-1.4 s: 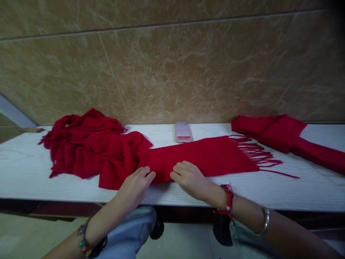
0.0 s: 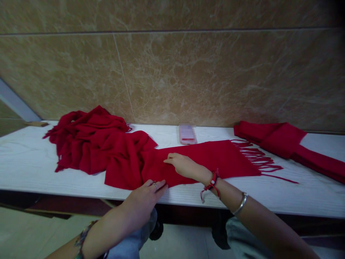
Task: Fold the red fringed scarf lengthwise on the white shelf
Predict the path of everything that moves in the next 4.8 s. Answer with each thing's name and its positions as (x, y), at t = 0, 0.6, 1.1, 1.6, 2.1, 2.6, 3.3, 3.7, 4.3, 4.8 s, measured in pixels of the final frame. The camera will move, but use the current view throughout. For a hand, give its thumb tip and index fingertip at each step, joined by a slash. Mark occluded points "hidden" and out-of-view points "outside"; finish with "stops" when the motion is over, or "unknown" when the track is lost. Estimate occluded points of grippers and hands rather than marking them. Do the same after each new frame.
red fringed scarf: (162, 166) (163, 164) (161, 165) (161, 168) (164, 164) (171, 161) (172, 161) (176, 166) (172, 165) (170, 165)
left hand: (151, 202)/(168, 188) (151, 202)/(168, 186) (155, 198)/(170, 185) (155, 202)/(170, 187) (150, 194)/(170, 184) (164, 182)/(171, 180) (169, 182)/(174, 184) (173, 162)/(175, 164) (170, 151)/(167, 150) (167, 149)/(166, 148)
right hand: (176, 163)/(164, 162) (185, 161)/(172, 157) (175, 157)/(165, 156) (168, 158)/(156, 156) (182, 177)/(175, 162) (198, 182)/(189, 178) (198, 183)/(196, 185) (191, 183)/(189, 183) (181, 186)/(181, 188) (180, 185)/(179, 188)

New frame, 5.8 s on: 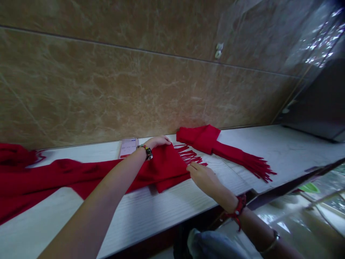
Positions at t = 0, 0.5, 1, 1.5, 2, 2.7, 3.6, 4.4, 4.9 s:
red fringed scarf: (105, 175) (107, 177) (93, 177) (91, 176) (91, 177) (89, 183) (76, 183) (84, 190) (87, 194)
left hand: (170, 145)/(172, 146) (166, 156)/(168, 153) (110, 178)/(117, 173) (100, 180)/(111, 182) (109, 202)/(114, 192) (124, 189)/(130, 180) (111, 190)/(119, 175) unknown
right hand: (192, 170)/(189, 173) (188, 171)/(183, 171) (169, 179)/(165, 180) (171, 179)/(168, 181) (172, 183)/(170, 184) (164, 171)/(159, 172) (137, 175)/(135, 177) (154, 160)/(152, 161) (148, 169)/(143, 169)

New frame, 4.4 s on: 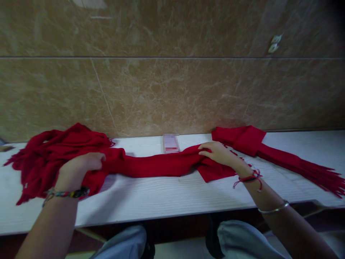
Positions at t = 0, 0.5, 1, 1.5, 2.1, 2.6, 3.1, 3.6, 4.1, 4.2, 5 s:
red fringed scarf: (148, 166) (152, 169) (156, 170) (157, 169) (158, 167) (153, 160) (153, 171) stops
right hand: (199, 151)/(197, 153) (198, 158)/(193, 158) (197, 159)/(190, 156) (197, 154)/(194, 157) (197, 152)/(193, 155) (196, 150)/(193, 152) (196, 186)/(196, 190) (191, 165)/(187, 158) (192, 166)/(188, 158) (192, 162)/(187, 155) (194, 146)/(193, 148)

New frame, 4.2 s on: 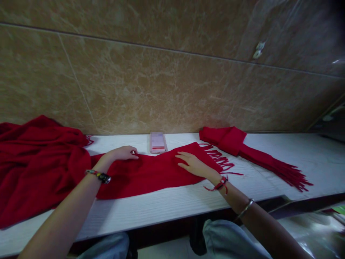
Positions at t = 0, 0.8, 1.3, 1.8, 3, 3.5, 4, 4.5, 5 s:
red fringed scarf: (139, 175) (140, 173) (140, 166) (143, 166) (143, 164) (143, 165) (144, 166) (140, 171) (140, 168)
left hand: (138, 159)/(136, 158) (134, 154)/(133, 153) (142, 185)/(148, 176) (126, 178)/(140, 170) (140, 175)/(139, 173) (134, 170)/(138, 170) (137, 173)/(140, 174) (90, 177)/(104, 175) (128, 176)/(129, 169)
right hand: (179, 163)/(175, 156) (182, 147)/(181, 149) (173, 173)/(169, 170) (168, 183)/(161, 175) (160, 168)/(158, 169) (152, 174)/(151, 172) (151, 175)/(148, 171) (152, 188)/(150, 191) (156, 167)/(153, 166)

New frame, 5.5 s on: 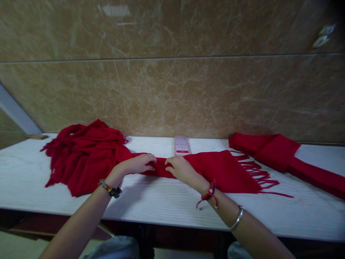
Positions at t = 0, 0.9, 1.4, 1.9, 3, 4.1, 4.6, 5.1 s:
red fringed scarf: (163, 167) (162, 168) (165, 177) (168, 174) (171, 173) (169, 163) (172, 168) (172, 168)
left hand: (153, 168)/(155, 168) (144, 164)/(147, 167) (167, 177)/(171, 178) (159, 160)/(157, 161) (173, 186)/(175, 166) (188, 188)/(194, 185) (201, 184)/(211, 182) (211, 182)/(213, 183)
right hand: (167, 168)/(164, 166) (164, 167)/(164, 166) (182, 190)/(179, 191) (187, 195)/(181, 195) (201, 193)/(195, 176) (237, 184)/(227, 176) (237, 187)/(230, 184) (229, 187)/(226, 181)

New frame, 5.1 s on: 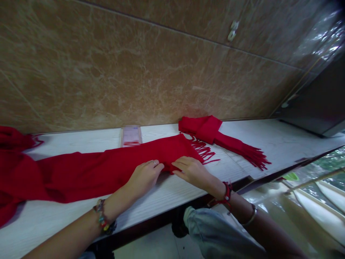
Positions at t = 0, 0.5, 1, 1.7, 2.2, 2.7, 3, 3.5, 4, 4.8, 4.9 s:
red fringed scarf: (112, 169) (110, 171) (110, 172) (110, 171) (110, 171) (111, 172) (111, 171) (107, 166) (107, 167) (104, 167) (104, 167)
left hand: (158, 171)/(161, 171) (161, 169)/(161, 170) (156, 170)/(160, 172) (158, 173)/(163, 174) (162, 173)/(165, 173) (165, 175)/(169, 176) (173, 190)/(172, 166) (153, 171)/(153, 152) (129, 177)/(129, 161) (133, 182)/(138, 182) (133, 183)/(138, 183)
right hand: (173, 172)/(171, 166) (179, 166)/(175, 165) (183, 166)/(179, 167) (190, 164)/(188, 168) (193, 159)/(193, 164) (193, 157)/(183, 159) (180, 163)/(176, 152) (168, 152)/(168, 139) (168, 150)/(171, 140) (161, 175)/(161, 178) (162, 175)/(162, 178)

